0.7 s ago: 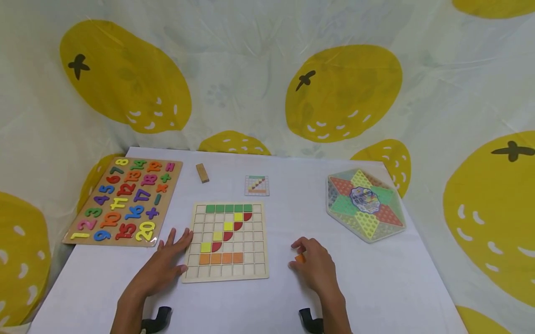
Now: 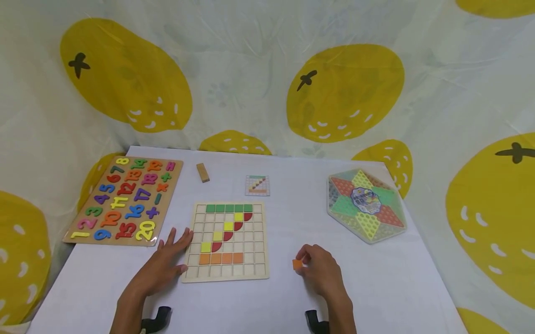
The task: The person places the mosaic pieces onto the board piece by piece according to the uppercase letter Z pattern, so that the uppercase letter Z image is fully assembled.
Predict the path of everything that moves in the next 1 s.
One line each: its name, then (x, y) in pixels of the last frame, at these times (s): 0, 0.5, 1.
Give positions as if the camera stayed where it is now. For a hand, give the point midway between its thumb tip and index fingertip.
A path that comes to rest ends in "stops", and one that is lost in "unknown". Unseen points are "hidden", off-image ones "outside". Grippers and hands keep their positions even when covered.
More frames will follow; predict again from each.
orange square mosaic piece: (298, 264) (277, 262) (258, 258)
right hand: (303, 268) (284, 265) (262, 258)

